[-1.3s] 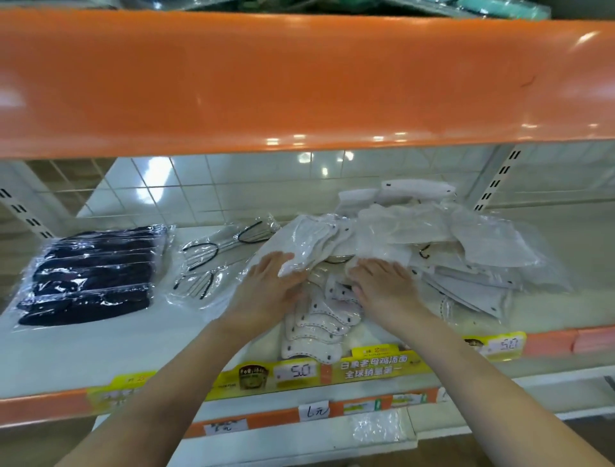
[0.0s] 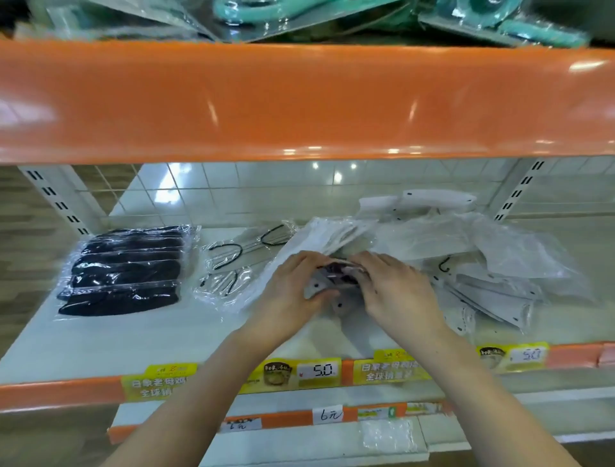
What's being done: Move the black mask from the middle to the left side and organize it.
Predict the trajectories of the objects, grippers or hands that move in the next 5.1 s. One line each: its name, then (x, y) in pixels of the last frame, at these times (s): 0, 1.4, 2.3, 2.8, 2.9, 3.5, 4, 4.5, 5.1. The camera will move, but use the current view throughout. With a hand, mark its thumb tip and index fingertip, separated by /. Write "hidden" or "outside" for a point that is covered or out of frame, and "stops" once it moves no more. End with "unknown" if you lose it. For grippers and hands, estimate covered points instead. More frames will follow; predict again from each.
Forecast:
wrapped black mask: hidden (286, 283) (149, 279) (120, 269) (107, 274) (116, 298) (100, 300) (110, 297) (110, 297)
left hand: (338, 288)/(332, 261) (272, 287)/(273, 273) (145, 258)/(162, 256) (117, 281)/(122, 243) (78, 264)/(101, 254) (106, 319)/(111, 310) (125, 305)/(137, 293) (259, 292)/(263, 269) (283, 278)/(275, 266)
right hand: (359, 278)/(355, 270) (283, 280)/(295, 251) (171, 322)/(173, 277) (156, 244)/(143, 247) (137, 246)/(133, 252) (130, 315)/(141, 302) (151, 318)/(152, 295) (277, 290)/(287, 264) (291, 280)/(302, 265)

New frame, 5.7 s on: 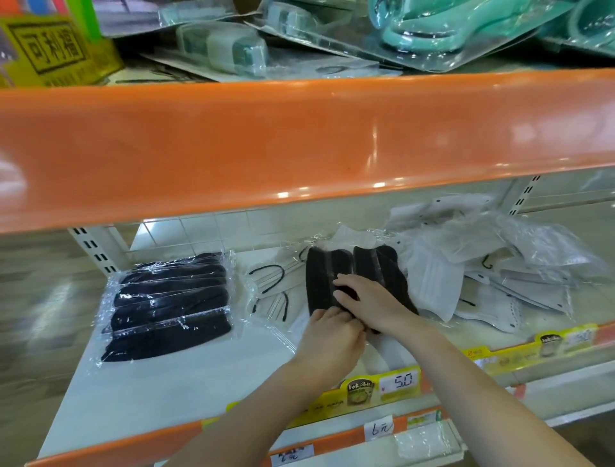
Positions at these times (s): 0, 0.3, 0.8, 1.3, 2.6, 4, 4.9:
wrapped black mask: (329, 272) (293, 297) (305, 315) (305, 320) (163, 347) (154, 342) (154, 342)
wrapped black mask: (325, 297) (287, 313) (311, 301) (311, 301) (311, 301) (305, 301) (299, 306)
left hand: (362, 331)/(360, 334) (372, 371)/(383, 357) (306, 334)/(296, 302) (292, 334)/(282, 331) (147, 357)/(153, 350) (284, 313)/(276, 285) (275, 345)/(279, 317)
right hand: (334, 290)/(331, 277) (309, 325)/(295, 296) (309, 331)/(308, 313) (321, 337)/(326, 325) (191, 359)/(195, 335) (298, 338)/(315, 302) (316, 328)/(320, 322)

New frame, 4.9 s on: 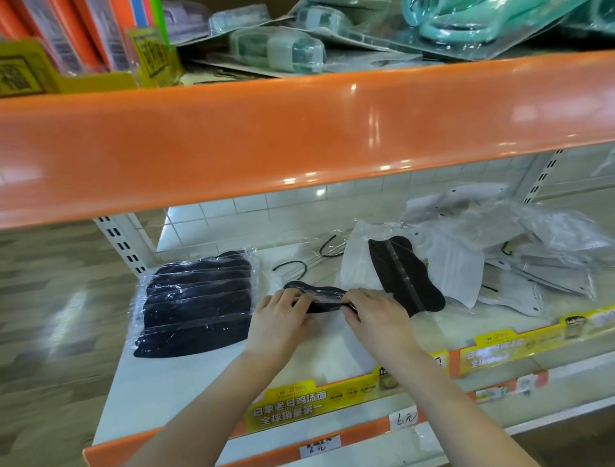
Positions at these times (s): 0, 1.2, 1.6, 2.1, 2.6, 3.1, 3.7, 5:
wrapped black mask: (324, 298) (185, 353) (189, 342) (190, 338) (181, 344) (192, 333) stops
wrapped black mask: (406, 275) (406, 275) (406, 275) (406, 275) (406, 275) (406, 275) (401, 272) (272, 281)
left hand: (303, 335)/(306, 309) (155, 374)/(168, 358) (179, 366)/(175, 345) (191, 350)/(179, 349) (228, 334)/(230, 329) (338, 303)/(340, 289) (399, 300)/(396, 291) (254, 289)/(255, 285)
right hand: (343, 318)/(348, 311) (225, 358)/(206, 355) (206, 358)/(209, 356) (205, 354)/(221, 341) (253, 330)/(257, 317) (370, 312)/(368, 306) (394, 334)/(403, 304) (314, 294)/(301, 285)

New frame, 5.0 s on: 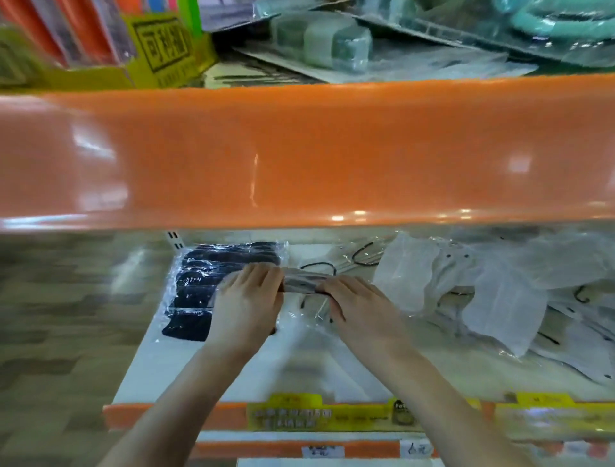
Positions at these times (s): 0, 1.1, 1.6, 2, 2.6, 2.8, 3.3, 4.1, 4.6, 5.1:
wrapped black mask: (293, 282) (235, 327) (234, 328) (201, 330) stops
wrapped white pleated mask: (504, 308) (504, 308) (504, 308) (504, 308) (504, 308) (504, 308) (495, 294) (511, 301) (518, 259) (465, 289)
left hand: (271, 291)/(273, 286) (213, 339)/(203, 337) (210, 336)/(210, 329) (271, 329)/(279, 317) (432, 336)/(436, 332) (465, 342)/(464, 333) (465, 340)/(464, 319) (468, 309)/(439, 276) (431, 321)/(398, 282) (399, 295)/(393, 300)
right hand: (332, 306)/(321, 294) (232, 347)/(238, 340) (230, 355)/(237, 335) (291, 329)/(290, 319) (467, 342)/(468, 319) (470, 350)/(491, 314) (479, 350)/(486, 320) (584, 294)/(590, 283) (555, 309)/(522, 275) (445, 341)/(456, 305)

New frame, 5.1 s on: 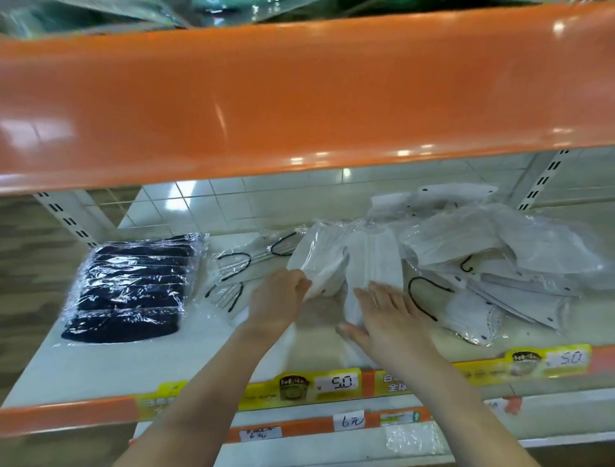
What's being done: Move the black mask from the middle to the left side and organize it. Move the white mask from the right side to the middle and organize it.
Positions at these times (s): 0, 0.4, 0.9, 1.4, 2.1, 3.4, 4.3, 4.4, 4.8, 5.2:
wrapped white pleated mask: (373, 267) (382, 276) stops
wrapped white pleated mask: (317, 256) (294, 245) (323, 255) (335, 249) (317, 269) stops
wrapped beige masks with black loops: (248, 262) (248, 262) (248, 262) (268, 259) (309, 269) stops
wrapped white mask: (454, 238) (454, 238) (454, 238) (454, 238) (454, 238) (475, 224) (511, 231) stops
bunch of white fish-shaped masks: hidden hidden hidden hidden hidden hidden (413, 240) (405, 239) (393, 241) (393, 241)
left hand: (306, 276)/(303, 282) (271, 252)/(279, 255) (270, 289)/(247, 255) (247, 268)/(245, 275) (343, 273)/(345, 265) (465, 247)/(467, 242) (383, 266)/(389, 254) (375, 261)/(379, 248) (447, 331)/(445, 275) (435, 297)/(427, 275)
right hand: (341, 317)/(358, 282) (296, 302)/(311, 251) (319, 302)/(323, 297) (315, 294)/(334, 273) (410, 270)/(407, 256) (494, 236)/(493, 236) (479, 257)/(472, 242) (485, 252)/(479, 241) (457, 272)/(460, 254) (490, 277)/(484, 263)

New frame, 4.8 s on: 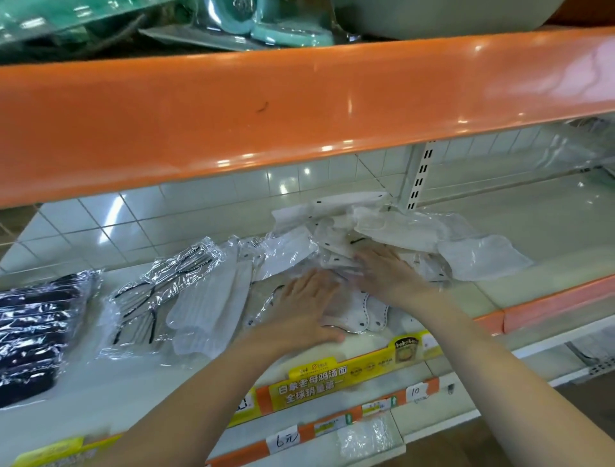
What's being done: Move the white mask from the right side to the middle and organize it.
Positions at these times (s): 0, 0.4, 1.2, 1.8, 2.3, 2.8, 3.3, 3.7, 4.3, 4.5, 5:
wrapped black mask: hidden hidden (357, 257) (305, 221) (260, 266) (226, 300) (199, 326) (195, 281) (86, 333) (53, 346) outside
bunch of white fish-shaped masks: (288, 250) (288, 250) (324, 243) (261, 215) (229, 307) (236, 334) (243, 336) (255, 323) stops
left hand: (343, 331)/(341, 277) (333, 300)/(327, 280) (297, 257)/(303, 237) (221, 226)/(227, 203) (203, 315)/(203, 298) (205, 336)/(232, 298) (154, 354)/(182, 324) (181, 310)/(153, 273) (34, 319)/(33, 312) outside outside
right hand: (348, 274)/(353, 256) (369, 274)/(366, 262) (367, 282)/(376, 261) (346, 286)/(356, 261) (316, 283)/(310, 264) (206, 328)/(216, 302) (227, 324)/(233, 297) (223, 284)/(225, 297) (99, 362)/(110, 321) (85, 376)/(67, 350) (25, 393)/outside

